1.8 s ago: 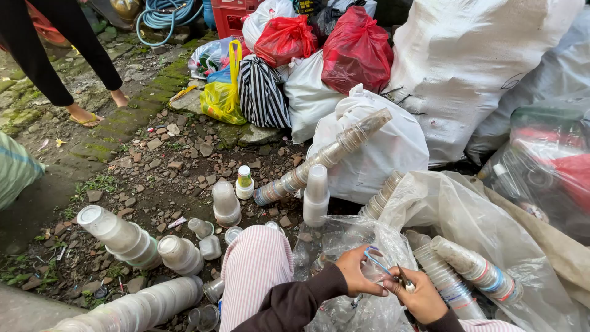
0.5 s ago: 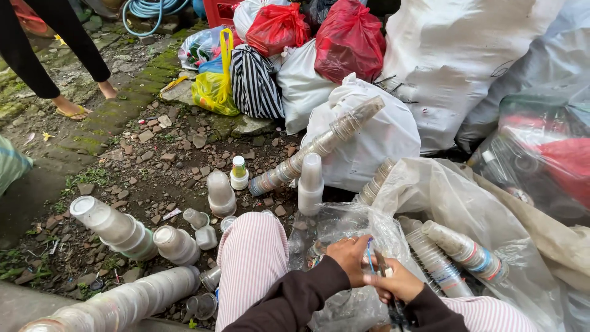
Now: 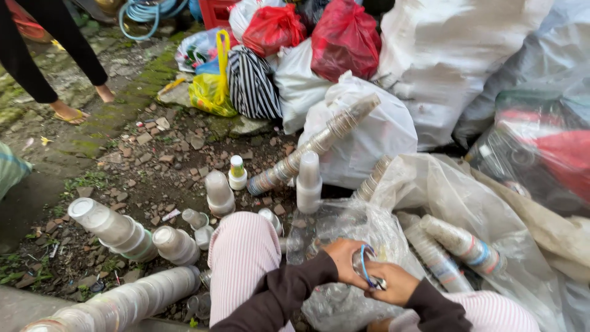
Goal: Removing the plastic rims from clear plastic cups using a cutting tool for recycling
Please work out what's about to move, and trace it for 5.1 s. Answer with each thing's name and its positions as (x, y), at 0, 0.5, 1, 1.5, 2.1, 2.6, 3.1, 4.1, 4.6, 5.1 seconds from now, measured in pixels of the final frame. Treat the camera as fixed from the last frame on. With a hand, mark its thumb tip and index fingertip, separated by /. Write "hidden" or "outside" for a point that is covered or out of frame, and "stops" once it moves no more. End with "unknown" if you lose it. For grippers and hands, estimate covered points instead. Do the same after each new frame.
clear plastic cup with blue rim: (363, 266) (351, 235) (352, 218) (354, 212) (350, 213) (343, 209) (355, 226) (340, 221) (339, 215) (341, 226)
red, white and black utility knife: (379, 283) (365, 251) (385, 231) (395, 229) (372, 256) (352, 270) (369, 273) (364, 255) (364, 259) (361, 264)
left hand: (367, 287)/(369, 256) (357, 256)/(365, 222) (361, 243)/(363, 195) (356, 216)/(359, 209) (344, 199)/(339, 193) (362, 214)/(346, 192) (367, 229)/(361, 211) (334, 200)/(325, 199) (364, 224)/(343, 218) (338, 205)/(345, 223)
right hand: (370, 295)/(365, 285) (365, 262)/(354, 247) (370, 236)/(367, 233) (373, 216)/(372, 219) (367, 214)/(368, 219) (361, 226)/(356, 227) (372, 269)/(354, 249) (363, 230)/(356, 233) (372, 220)/(371, 229) (385, 236)/(389, 240)

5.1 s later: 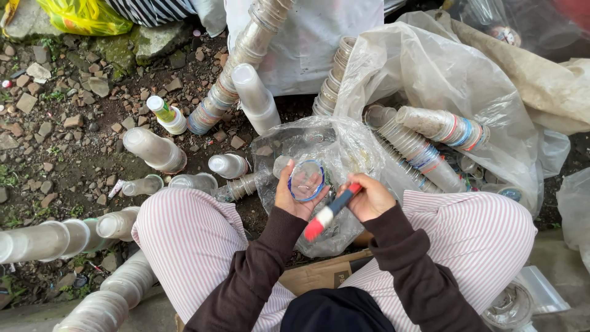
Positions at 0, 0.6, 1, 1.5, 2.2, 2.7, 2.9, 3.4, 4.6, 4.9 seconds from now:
clear plastic cup with blue rim: (301, 178) (292, 175) (286, 171) (283, 170) (280, 166) (279, 164) (276, 163) (288, 170) (291, 170) (285, 163)
red, white and black utility knife: (332, 210) (325, 196) (318, 189) (317, 184) (335, 202) (316, 183) (316, 182) (319, 178) (315, 188) (317, 179)
left hand: (290, 158)/(305, 170) (293, 159)/(299, 167) (306, 162)/(287, 168) (310, 177)/(276, 164) (305, 172)/(271, 159) (304, 163)/(276, 160) (305, 161)/(268, 154) (311, 169)/(275, 162) (295, 165)/(293, 171) (297, 167)/(282, 163)
right hand: (351, 172)/(356, 174) (325, 184)/(324, 165) (321, 190)/(323, 159) (321, 190)/(321, 172) (334, 177)/(327, 172) (318, 189)/(320, 162) (320, 190)/(319, 164) (322, 182)/(323, 171) (321, 183)/(323, 163) (319, 184)/(316, 175)

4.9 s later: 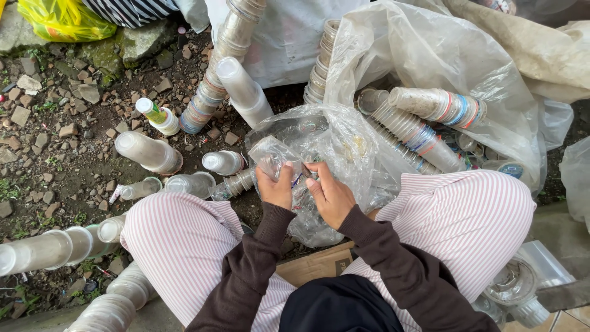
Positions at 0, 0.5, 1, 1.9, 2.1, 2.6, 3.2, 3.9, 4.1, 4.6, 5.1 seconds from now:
clear plastic cup with blue rim: (277, 160) (279, 163) (282, 167) (294, 174) (296, 169) (303, 179) stops
red, white and black utility knife: (308, 174) (310, 182) (307, 180) (341, 198) (338, 205) (337, 204) (312, 176) (333, 190) (306, 173) (325, 194) (316, 171)
left hand: (289, 163)/(275, 161) (286, 161)/(279, 165) (284, 162)/(280, 165) (296, 161)/(280, 146) (308, 170)/(308, 165) (305, 172)/(306, 168) (297, 174)/(297, 161) (294, 172)/(296, 164) (294, 170)/(296, 162) (298, 172)/(301, 157) (293, 172)/(295, 159)
right hand: (311, 180)/(307, 171) (313, 182)/(302, 157) (313, 183)/(301, 168) (330, 163)/(319, 154) (322, 170)/(313, 161) (325, 163)/(315, 158) (314, 178)/(311, 155) (307, 180)/(299, 165) (309, 177)/(299, 163) (319, 167)/(308, 156) (317, 172)/(310, 152)

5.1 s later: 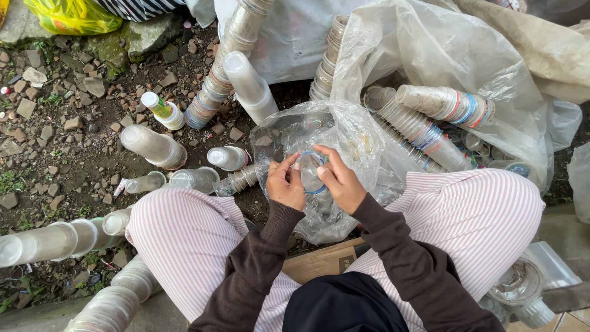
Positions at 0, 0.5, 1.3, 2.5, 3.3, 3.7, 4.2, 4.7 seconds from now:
clear plastic cup with blue rim: (310, 172) (308, 175) (300, 171) (298, 171) (308, 174) (306, 176) (304, 174) (303, 180)
red, white and black utility knife: (321, 166) (312, 170) (314, 170) (337, 202) (314, 169) (311, 168) (312, 170) (373, 202)
left hand: (297, 168)/(300, 154) (300, 170)/(302, 161) (302, 172)/(303, 173) (305, 169)/(304, 174) (298, 171)/(303, 162) (301, 172)/(304, 168) (308, 176)/(309, 177) (315, 188)/(307, 163)
right hand: (322, 168)/(315, 147) (315, 175)/(312, 151) (315, 173)/(312, 161) (323, 161)/(314, 158) (317, 171)/(315, 152) (313, 175)/(310, 158) (312, 174)/(314, 168) (309, 180)/(313, 174)

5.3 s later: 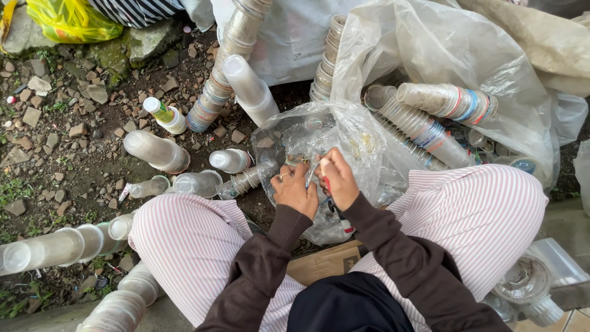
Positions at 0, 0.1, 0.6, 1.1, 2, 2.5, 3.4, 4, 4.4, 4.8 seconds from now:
clear plastic cup with blue rim: (307, 177) (308, 175) (308, 176) (307, 175) (305, 174) (305, 174) (306, 172) (310, 173) (312, 178) (320, 189)
red, white and black utility knife: (334, 196) (336, 198) (311, 183) (309, 178) (309, 176) (308, 175) (309, 173) (317, 167) (334, 173) (338, 174)
left hand: (310, 184)/(308, 175) (312, 183)/(308, 174) (296, 180)/(301, 164) (300, 184)/(307, 164) (305, 180)/(304, 168) (302, 178)/(300, 167) (304, 177)/(302, 167) (309, 176)/(309, 168) (303, 167)/(306, 154) (304, 173)/(307, 174)
right hand: (325, 159)/(321, 163) (326, 159)/(321, 161) (313, 186)/(315, 160) (311, 184)/(313, 160) (313, 181)/(313, 163) (314, 182)/(314, 161) (314, 180)/(312, 163) (314, 170)/(314, 165) (322, 175)/(321, 163) (323, 181)/(317, 171)

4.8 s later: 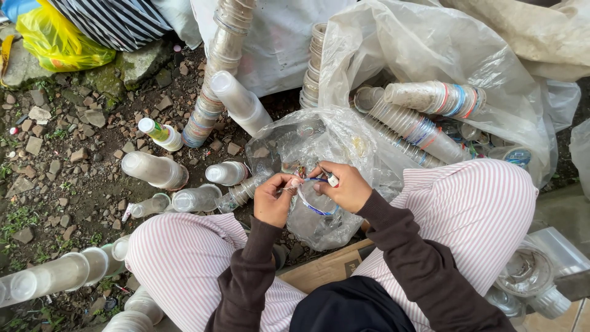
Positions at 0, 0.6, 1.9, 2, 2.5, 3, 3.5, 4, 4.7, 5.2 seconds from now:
clear plastic cup with blue rim: (314, 195) (300, 166) (310, 181) (309, 184) (305, 203) (312, 192) (312, 181) (278, 169) (284, 177) (276, 171)
red, white and black utility knife: (331, 179) (335, 178) (333, 164) (329, 167) (319, 190) (327, 176) (340, 188) (346, 226) (303, 189) (300, 187)
left hand: (297, 180)/(301, 181) (282, 173)/(284, 179) (305, 197)/(307, 180) (302, 198)/(299, 185) (290, 195)/(301, 186) (328, 208)/(311, 161) (315, 197)/(319, 198) (283, 187)/(291, 181) (290, 185)/(293, 176) (285, 183)/(290, 176)
right hand: (316, 187)/(310, 178) (316, 181)/(311, 176) (318, 170)/(332, 167) (317, 175)/(327, 170) (310, 196)/(310, 180) (309, 181)/(319, 177) (317, 174)/(330, 170) (321, 176)/(309, 169) (301, 197)/(297, 171) (300, 193)/(294, 175)

